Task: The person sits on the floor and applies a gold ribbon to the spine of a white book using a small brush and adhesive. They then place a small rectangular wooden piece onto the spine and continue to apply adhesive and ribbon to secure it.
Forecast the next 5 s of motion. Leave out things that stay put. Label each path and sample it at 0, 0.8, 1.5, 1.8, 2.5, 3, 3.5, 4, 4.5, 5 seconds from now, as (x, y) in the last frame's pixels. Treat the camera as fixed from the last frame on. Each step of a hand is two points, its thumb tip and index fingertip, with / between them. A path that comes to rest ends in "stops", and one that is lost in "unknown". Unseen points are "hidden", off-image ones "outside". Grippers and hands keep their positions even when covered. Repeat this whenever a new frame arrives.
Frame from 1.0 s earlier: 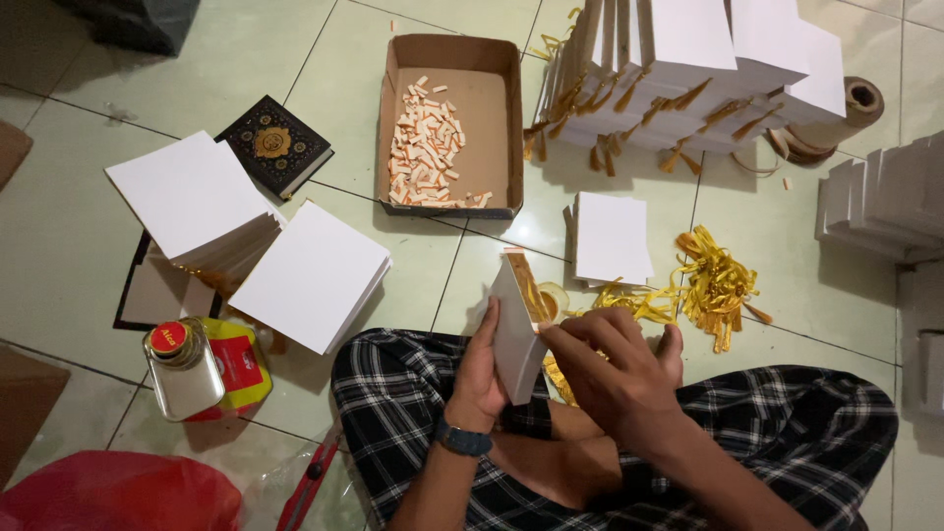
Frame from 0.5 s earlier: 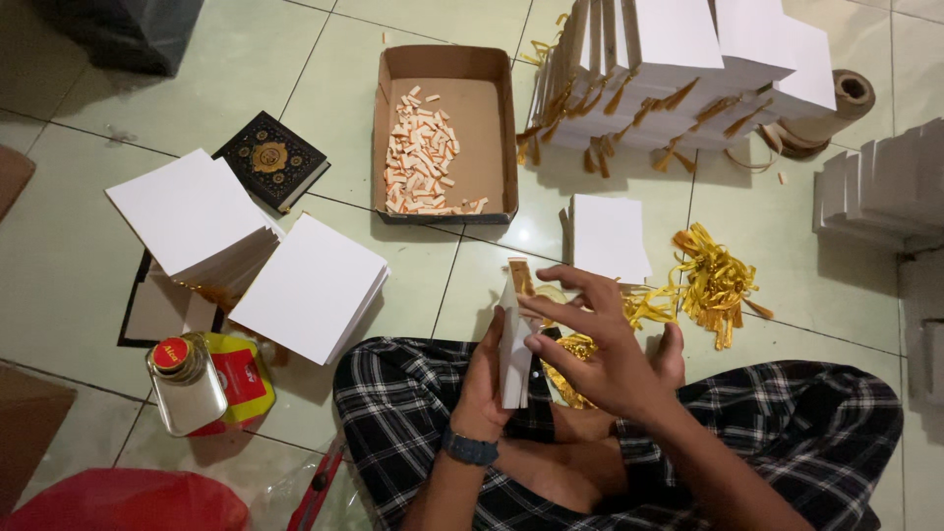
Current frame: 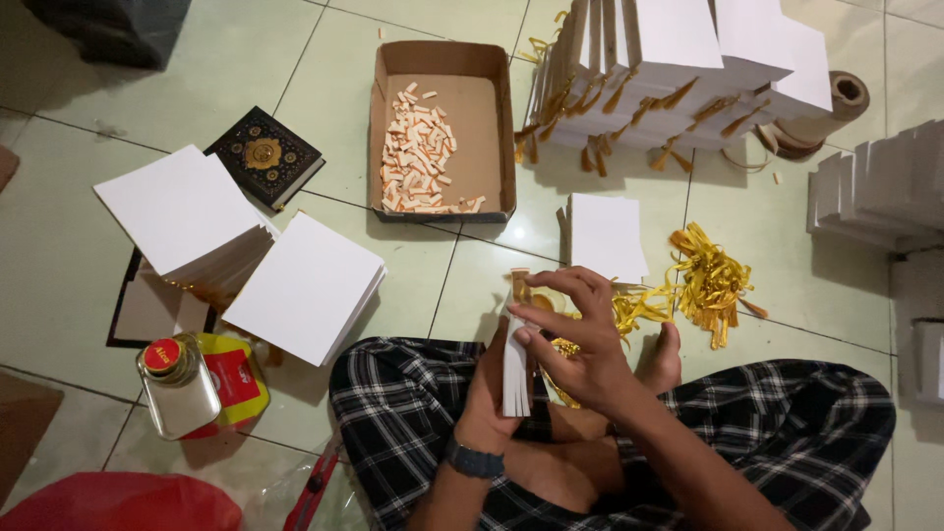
white book block with gold ribbon on spine: (516, 342) (507, 341) (503, 339) (502, 339) (501, 343) (499, 340) (498, 338) (496, 323) (517, 300) (435, 278)
left hand: (503, 325)/(532, 322) (488, 325)/(514, 352) (480, 329)/(504, 310) (479, 330)/(498, 315) (483, 336)/(501, 327) (481, 332)/(495, 312) (478, 330)/(499, 315) (457, 329)/(491, 314) (458, 326)/(470, 297) (385, 334)/(388, 313)
right hand: (518, 338)/(511, 316) (510, 335)/(494, 314) (511, 334)/(497, 312) (511, 336)/(494, 313) (499, 336)/(481, 308) (508, 336)/(490, 315) (515, 335)/(499, 316) (518, 350)/(547, 297) (550, 340)/(553, 332) (469, 297)/(486, 303)

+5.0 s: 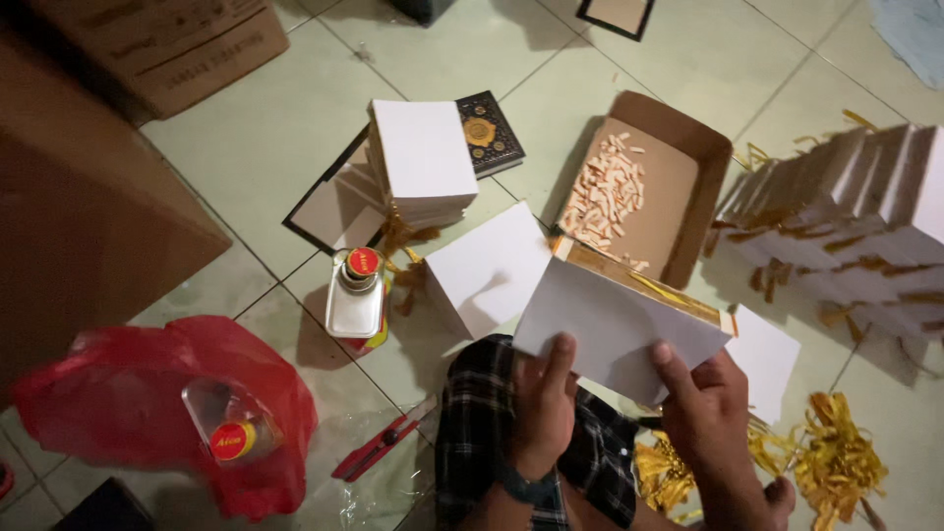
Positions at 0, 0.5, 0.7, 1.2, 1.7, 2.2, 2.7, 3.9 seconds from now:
white book block with gold ribbon on spine: (619, 322) (493, 272) (498, 267) (499, 264) (482, 264) stops
plain white book block: (764, 361) (764, 361) (764, 361) (764, 361) (764, 361) (764, 361) (750, 367) (715, 479)
left hand: (568, 350)/(565, 330) (452, 325)/(434, 316) (463, 315)/(445, 306) (473, 313)/(450, 304) (484, 343)/(447, 333) (847, 454)/(846, 440) (746, 392)/(702, 349) (685, 528)/(691, 468)
right hand: (663, 359)/(668, 372) (517, 250)/(511, 244) (520, 246)/(519, 241) (526, 245)/(538, 220) (770, 372)/(754, 357) (865, 435)/(863, 423) (867, 426)/(869, 415) (930, 478)/(914, 446)

